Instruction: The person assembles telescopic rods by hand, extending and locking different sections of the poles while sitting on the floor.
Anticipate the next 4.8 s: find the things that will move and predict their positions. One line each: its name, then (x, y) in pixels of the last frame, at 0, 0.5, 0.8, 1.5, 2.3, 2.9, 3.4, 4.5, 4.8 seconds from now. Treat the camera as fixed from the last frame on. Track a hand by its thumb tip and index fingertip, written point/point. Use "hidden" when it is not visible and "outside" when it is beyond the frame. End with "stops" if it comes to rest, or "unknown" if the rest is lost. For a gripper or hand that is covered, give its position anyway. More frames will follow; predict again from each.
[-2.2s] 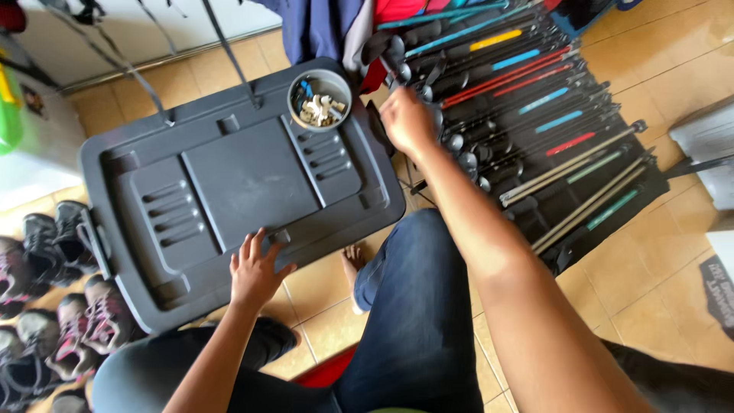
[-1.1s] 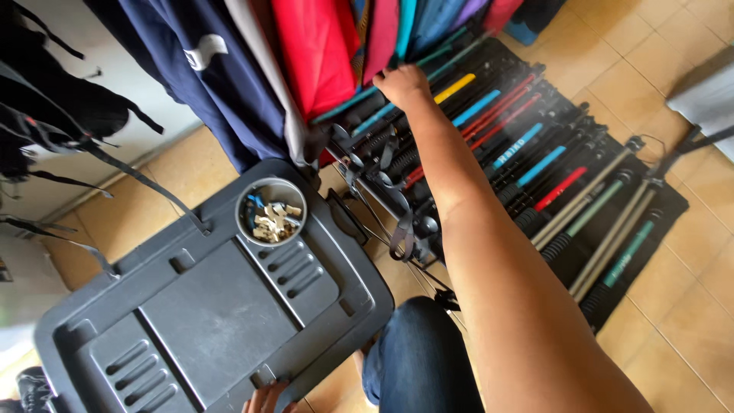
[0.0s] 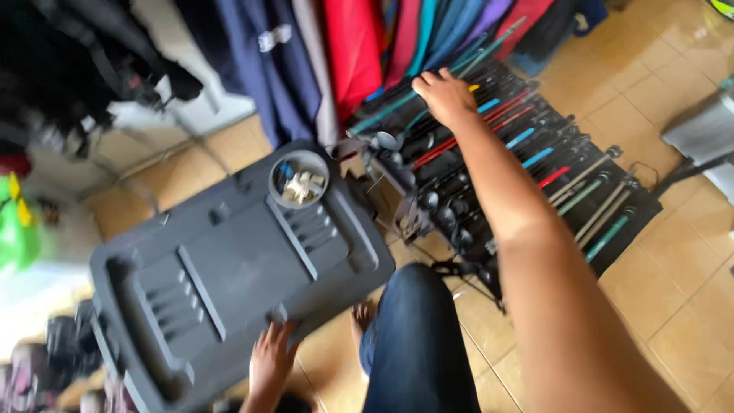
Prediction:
teal trekking pole section with black grip and strap: (422, 101) (318, 295) (268, 346) (243, 343) (239, 327) (242, 325) (237, 323) (235, 327) (248, 316)
teal middle pole section with black clamp: (401, 103) (321, 276) (268, 315) (244, 330) (240, 321) (244, 323) (241, 322) (235, 325) (245, 310)
thin teal pole section with pointed tip: (464, 67) (317, 280) (234, 332) (210, 341) (217, 327) (225, 328) (225, 332) (219, 342) (228, 323)
left hand: (300, 342)/(295, 323) (267, 311)/(273, 302) (296, 360)/(290, 337) (280, 349)/(268, 337) (280, 328)/(273, 323) (277, 343)/(269, 334) (277, 347)/(270, 334) (263, 344)/(249, 354) (260, 321)/(266, 330)
right hand: (433, 97)/(418, 84) (327, 265)/(328, 263) (274, 312)/(267, 312) (277, 318)/(275, 312) (276, 336)/(267, 320) (273, 337)/(270, 315) (276, 333)/(272, 313) (271, 352)/(264, 331) (253, 350)/(263, 325)

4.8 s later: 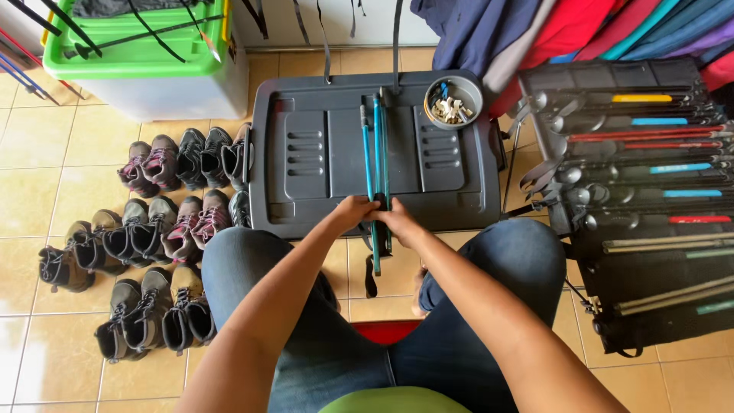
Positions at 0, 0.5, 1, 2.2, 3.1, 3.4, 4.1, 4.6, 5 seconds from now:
teal trekking pole section with black grip and strap: (380, 184) (375, 162) (385, 159) (404, 189) (401, 199) (398, 197) (434, 170) (446, 156) (469, 153)
teal middle pole section with black clamp: (369, 184) (368, 173) (357, 119) (332, 164) (341, 175) (344, 178) (327, 153) (304, 155) (279, 162)
thin teal pole section with pointed tip: (387, 166) (361, 121) (379, 185) (371, 201) stops
left hand: (374, 200)/(372, 211) (374, 185)/(372, 181) (355, 172)/(359, 171) (318, 155)/(317, 162) (332, 167)/(331, 177) (337, 170)/(328, 176) (320, 160)/(330, 147) (312, 157)/(316, 145) (316, 158)/(311, 156)
right hand: (364, 214)/(375, 204) (376, 207)/(388, 187) (397, 210)/(398, 190) (427, 208)/(419, 185) (421, 209)/(411, 191) (420, 206)/(413, 197) (466, 174)/(461, 169) (473, 166)/(471, 164) (500, 160)/(495, 161)

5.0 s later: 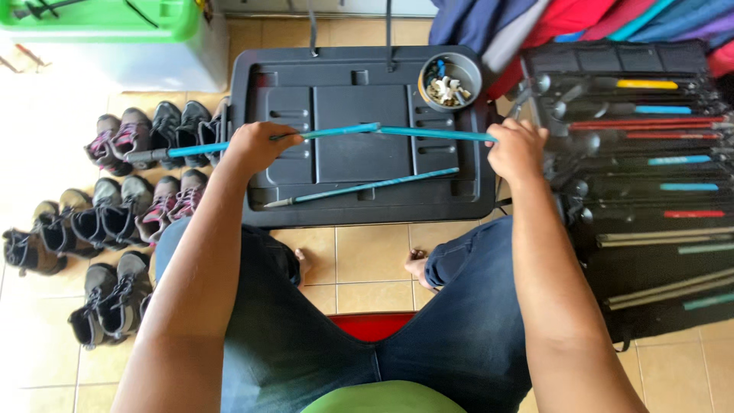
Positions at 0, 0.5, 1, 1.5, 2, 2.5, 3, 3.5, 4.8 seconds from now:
teal middle pole section with black clamp: (258, 140) (240, 143) (242, 143) (242, 141) (243, 142) (240, 139) (243, 140) (242, 141) (299, 140)
left hand: (300, 137)/(295, 133) (287, 141)/(283, 134) (291, 142)/(287, 135) (291, 141)/(287, 132) (292, 143)/(288, 133) (292, 142)/(288, 130) (289, 142)/(287, 132) (295, 146)/(292, 136) (235, 139)/(233, 120)

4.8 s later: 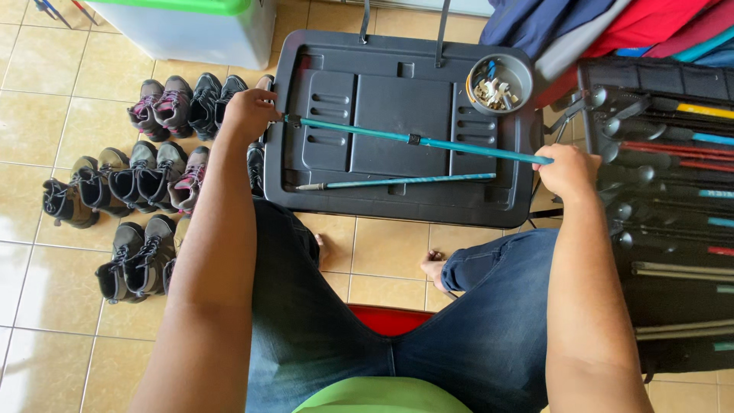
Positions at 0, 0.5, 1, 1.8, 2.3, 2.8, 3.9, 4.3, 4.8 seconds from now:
teal trekking pole section with black grip and strap: (505, 154) (497, 152) (480, 156) (469, 158) (470, 148) (482, 145) (488, 143) (495, 143) (526, 147)
teal middle pole section with black clamp: (338, 127) (353, 130) (370, 130) (358, 135) (366, 125) (380, 112) (391, 116) (391, 130) (426, 129)
thin teal pole section with pointed tip: (397, 181) (397, 181) (397, 181) (397, 181) (397, 181) (398, 181) (309, 128) (324, 124) (322, 123)
left hand: (277, 119)/(277, 100) (312, 113)/(309, 112) (359, 124)/(357, 118) (364, 139)/(368, 128) (352, 98)/(366, 111) (410, 192)/(411, 175) (342, 123)/(338, 120) (346, 124)/(351, 112) (355, 113)/(355, 115)
right hand: (548, 167)/(531, 169) (529, 165)/(522, 160) (514, 170)/(504, 167) (498, 169)/(491, 165) (485, 160)/(482, 147) (498, 155)/(496, 146) (496, 148)/(509, 158) (501, 147)/(521, 152) (534, 134)/(550, 165)

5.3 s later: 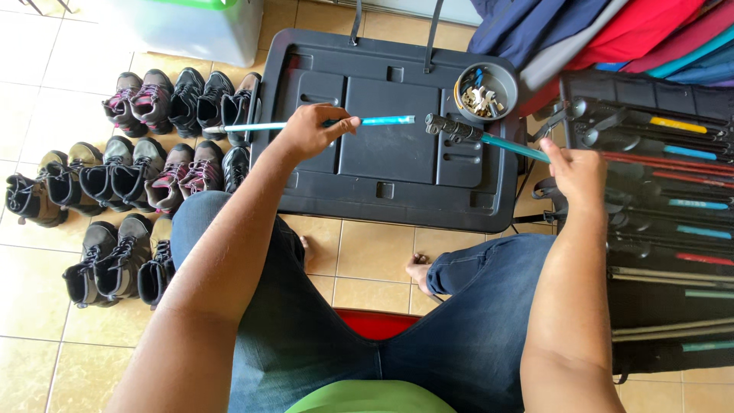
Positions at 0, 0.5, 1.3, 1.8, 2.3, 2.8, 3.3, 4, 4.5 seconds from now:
teal trekking pole section with black grip and strap: (530, 153) (524, 156) (499, 155) (501, 157) (491, 156) (492, 155) (491, 156) (496, 155) (497, 158)
teal middle pole section with black clamp: (443, 125) (428, 137) (404, 142) (406, 142) (397, 141) (396, 138) (395, 137) (402, 137) (403, 136)
thin teal pole section with pointed tip: (310, 124) (302, 120) (279, 120) (291, 119) (299, 126) (322, 124) (330, 124) (342, 124) (347, 123)
left hand: (359, 121)/(354, 133) (357, 125)/(353, 132) (363, 134)/(353, 132) (324, 128)/(316, 126) (353, 144)/(353, 127) (335, 132)/(338, 122) (310, 130)/(305, 111) (317, 127)/(317, 116) (326, 126)/(324, 115)
right hand: (544, 140)/(550, 174) (532, 142)/(546, 175) (510, 143)/(527, 170) (510, 144)/(530, 175) (503, 143)/(523, 164) (502, 142)/(518, 170) (502, 138)/(517, 175) (510, 143)/(528, 176) (512, 144)/(530, 180)

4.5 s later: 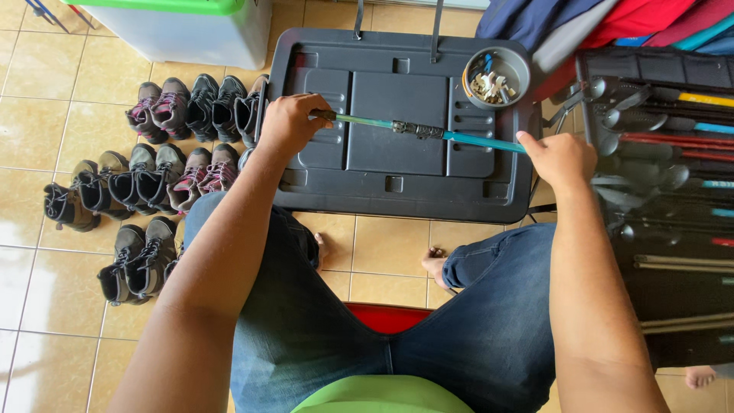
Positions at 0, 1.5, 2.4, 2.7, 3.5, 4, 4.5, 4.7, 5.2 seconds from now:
teal trekking pole section with black grip and strap: (507, 146) (543, 182) (563, 183) (572, 181) (564, 173) (564, 180) (563, 175) stops
teal middle pole section with black clamp: (408, 128) (412, 151) (436, 155) (435, 153) (425, 157) (427, 161) (416, 165) (413, 169) (409, 178)
thin teal pole section with pointed tip: (346, 118) (342, 133) (379, 141) (381, 141) (376, 150) (383, 153) (382, 160) (380, 168) (380, 176)
left hand: (330, 123)/(327, 112) (404, 156)/(404, 142) (377, 144)/(372, 134) (377, 146)/(374, 136) (380, 156)/(376, 148) (384, 157)/(380, 149) (381, 167)/(376, 161) (385, 177)/(370, 173) (381, 186)/(366, 189)
right hand: (522, 130)/(542, 168) (419, 159)/(426, 160) (445, 156)/(452, 167) (442, 154)/(455, 168) (432, 158)/(451, 167) (432, 158)/(454, 174) (421, 168)/(446, 173) (421, 173)/(444, 172) (416, 183)/(434, 177)

